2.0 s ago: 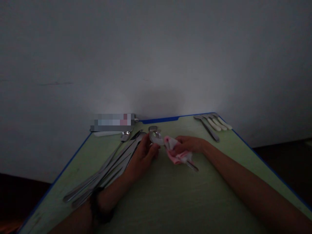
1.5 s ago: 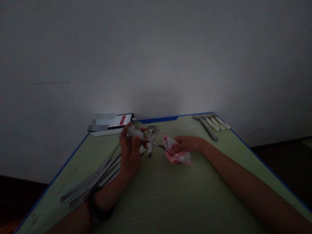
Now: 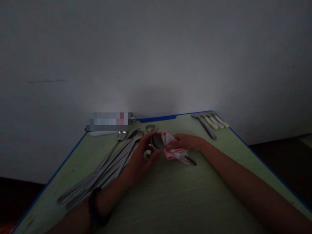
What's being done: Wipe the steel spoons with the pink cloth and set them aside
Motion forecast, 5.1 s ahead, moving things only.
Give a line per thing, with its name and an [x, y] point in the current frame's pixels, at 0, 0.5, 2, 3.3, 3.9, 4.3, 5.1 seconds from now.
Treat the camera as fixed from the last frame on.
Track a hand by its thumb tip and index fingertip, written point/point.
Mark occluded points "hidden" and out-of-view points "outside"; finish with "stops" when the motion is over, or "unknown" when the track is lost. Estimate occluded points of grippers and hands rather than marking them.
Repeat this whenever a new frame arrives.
round steel soup spoon: [174, 151] [156, 144] [157, 141] [134, 137] [152, 145] [155, 144] [164, 144]
pink and white cloth: [174, 149] [174, 149] [173, 150] [171, 143] [168, 131] [167, 130] [170, 128]
left hand: [158, 150]/[155, 133] [143, 138]/[139, 128] [142, 136]/[146, 139] [133, 132]/[137, 137] [154, 146]/[158, 152] [158, 147]/[161, 152] [164, 155]/[165, 162]
right hand: [167, 149]/[172, 151] [167, 150]/[172, 152] [166, 152]/[172, 154] [166, 137]/[166, 143] [172, 129]/[170, 130] [171, 137]/[171, 134] [171, 125]/[170, 125]

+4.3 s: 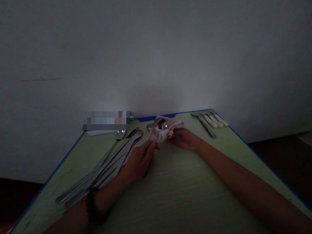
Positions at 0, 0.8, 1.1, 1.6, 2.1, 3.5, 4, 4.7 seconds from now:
round steel soup spoon: [154, 143] [163, 143] [162, 143] [163, 143] [163, 143] [164, 141] stops
left hand: [156, 146]/[160, 151] [163, 154]/[164, 160] [163, 154]/[164, 158] [162, 153]/[164, 156] [161, 152]/[164, 155] [160, 151]/[164, 155] [161, 151]/[160, 159] [161, 150]/[159, 160]
right hand: [170, 136]/[170, 133] [170, 124]/[169, 124] [168, 133]/[168, 130] [171, 123]/[169, 124] [172, 123]/[168, 122] unknown

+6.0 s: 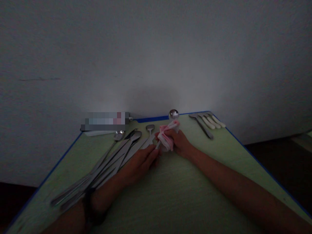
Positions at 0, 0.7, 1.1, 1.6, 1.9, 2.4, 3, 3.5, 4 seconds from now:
round steel soup spoon: [163, 136] [164, 130] [165, 131] [164, 129] [163, 128] [164, 129] [162, 130] stops
pink and white cloth: [167, 135] [164, 139] [166, 139] [163, 141] stops
left hand: [158, 151]/[157, 162] [158, 148]/[155, 159] [155, 146]/[155, 156] stops
right hand: [165, 133]/[161, 133] [161, 138]/[159, 134] [164, 136]/[161, 135] [157, 143]/[157, 139] [160, 137]/[156, 135] [159, 143]/[157, 139] [158, 144]/[156, 139] [157, 144]/[157, 141] [157, 145]/[157, 142]

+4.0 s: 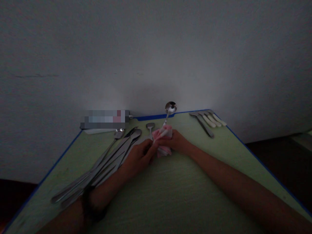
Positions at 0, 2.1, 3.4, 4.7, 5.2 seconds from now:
round steel soup spoon: [162, 129] [165, 142] stops
pink and white cloth: [163, 139] hidden [169, 132] [171, 132] [170, 130]
left hand: [158, 145]/[155, 154] [160, 153]/[164, 155] [159, 151]/[163, 154] [160, 152]/[165, 153] [161, 153]/[164, 154]

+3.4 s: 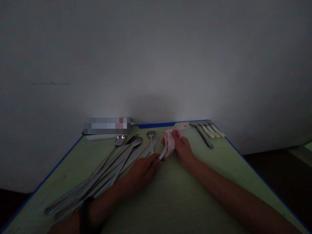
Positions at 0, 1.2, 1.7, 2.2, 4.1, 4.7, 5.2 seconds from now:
pink and white cloth: [171, 141] [172, 141] [171, 139] [172, 141] hidden [174, 136] [175, 136]
left hand: [160, 160]/[164, 163] [161, 162]/[166, 162] [162, 162]/[165, 164] [162, 163]/[165, 165] [163, 163]/[157, 176] [163, 166]/[158, 175] [164, 167]/[158, 174]
right hand: [175, 131]/[166, 139] [177, 130]/[167, 137] [170, 136]/[168, 134] [176, 131]/[165, 139] unknown

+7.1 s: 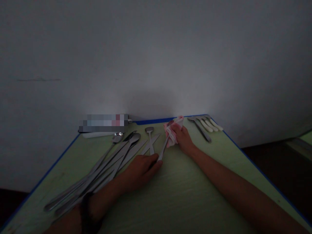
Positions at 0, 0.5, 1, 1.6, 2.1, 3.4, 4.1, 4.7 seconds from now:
round steel soup spoon: [164, 147] [165, 147] [165, 147] [164, 147] [162, 149] [190, 115] [201, 128] [200, 128]
pink and white cloth: [172, 131] [173, 130] [173, 131] [173, 131] hidden [164, 144] stops
left hand: [163, 163]/[157, 171] [163, 163]/[157, 171] [162, 163]/[156, 171] [162, 163]/[157, 170] [160, 163]/[154, 177] [161, 158]/[156, 170] stops

